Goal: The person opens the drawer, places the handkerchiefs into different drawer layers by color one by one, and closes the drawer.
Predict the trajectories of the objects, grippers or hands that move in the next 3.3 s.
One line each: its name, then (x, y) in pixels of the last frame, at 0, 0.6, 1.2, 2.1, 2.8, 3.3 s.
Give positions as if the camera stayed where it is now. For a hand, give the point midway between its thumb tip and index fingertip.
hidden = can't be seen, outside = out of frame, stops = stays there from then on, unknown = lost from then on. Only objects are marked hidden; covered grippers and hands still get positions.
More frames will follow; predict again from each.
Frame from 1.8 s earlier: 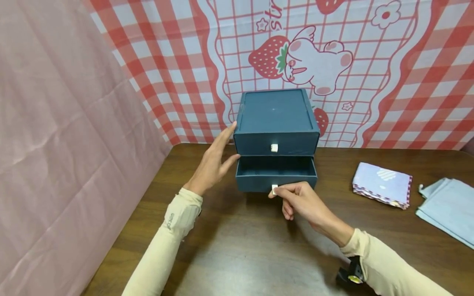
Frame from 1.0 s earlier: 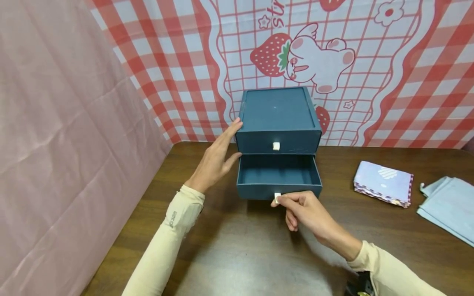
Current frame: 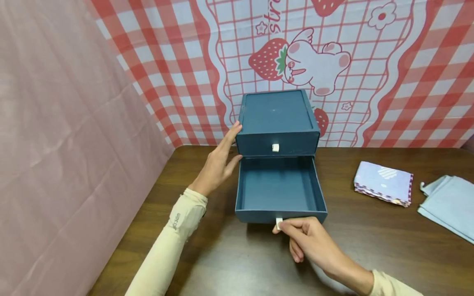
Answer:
right hand: (279, 227) (276, 240) (277, 259) (354, 232) (417, 195) (439, 190)

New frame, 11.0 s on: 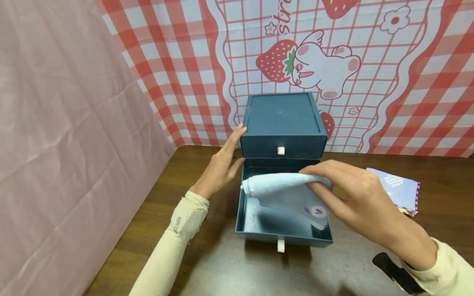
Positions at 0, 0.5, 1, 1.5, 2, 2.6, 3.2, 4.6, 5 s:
dark teal drawer with white pull tab: (281, 217) (281, 217) (281, 217) (281, 217) (281, 217) (281, 217) (281, 217) (281, 217) (282, 202)
light blue folded handkerchief: (289, 197) (281, 212) (283, 204) (287, 194) (285, 199) (284, 200) (279, 197) (285, 191) (285, 191)
right hand: (306, 181) (298, 200) (298, 181) (299, 173) (293, 176) (296, 186) (285, 211) (291, 258) (282, 254)

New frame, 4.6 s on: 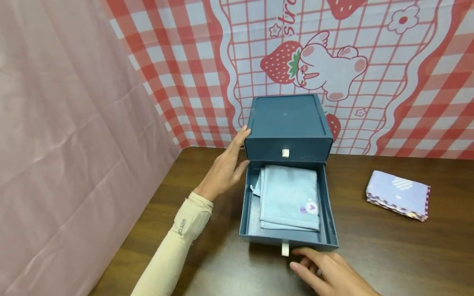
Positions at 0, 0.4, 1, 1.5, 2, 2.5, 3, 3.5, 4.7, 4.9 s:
dark teal drawer with white pull tab: (287, 206) (287, 206) (287, 206) (288, 207) (293, 202) (291, 199) (291, 195) (289, 190) (288, 182) (287, 181)
right hand: (296, 262) (286, 257) (283, 258) (285, 256) (291, 241) (289, 236) (289, 229) (286, 220) (282, 201) (283, 199)

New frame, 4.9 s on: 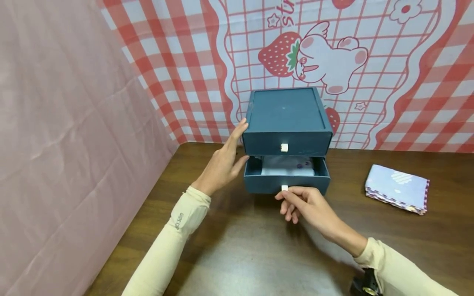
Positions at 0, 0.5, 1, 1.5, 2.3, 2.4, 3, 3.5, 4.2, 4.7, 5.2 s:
dark teal drawer with white pull tab: (286, 177) (286, 174) (285, 172) (285, 170) (285, 166) stops
left hand: (252, 142) (252, 143) (252, 142) (251, 142) (250, 143) (251, 143) (252, 143) (252, 143) (255, 168) stops
right hand: (282, 195) (282, 188) (282, 184) (282, 178) (281, 174) (281, 174) (289, 180) (292, 182) (291, 188) (291, 189) (284, 192)

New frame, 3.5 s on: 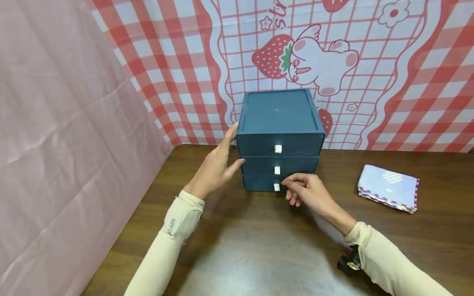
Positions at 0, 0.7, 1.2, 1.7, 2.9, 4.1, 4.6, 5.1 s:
dark teal drawer with white pull tab: (278, 184) (278, 184) (278, 184) (275, 183) (275, 184) (275, 187) (275, 191) (275, 195)
left hand: (247, 144) (250, 169) (250, 173) (251, 170) stops
right hand: (286, 182) (285, 189) (285, 189) (278, 193) (279, 195) (280, 200) (280, 209) (280, 216)

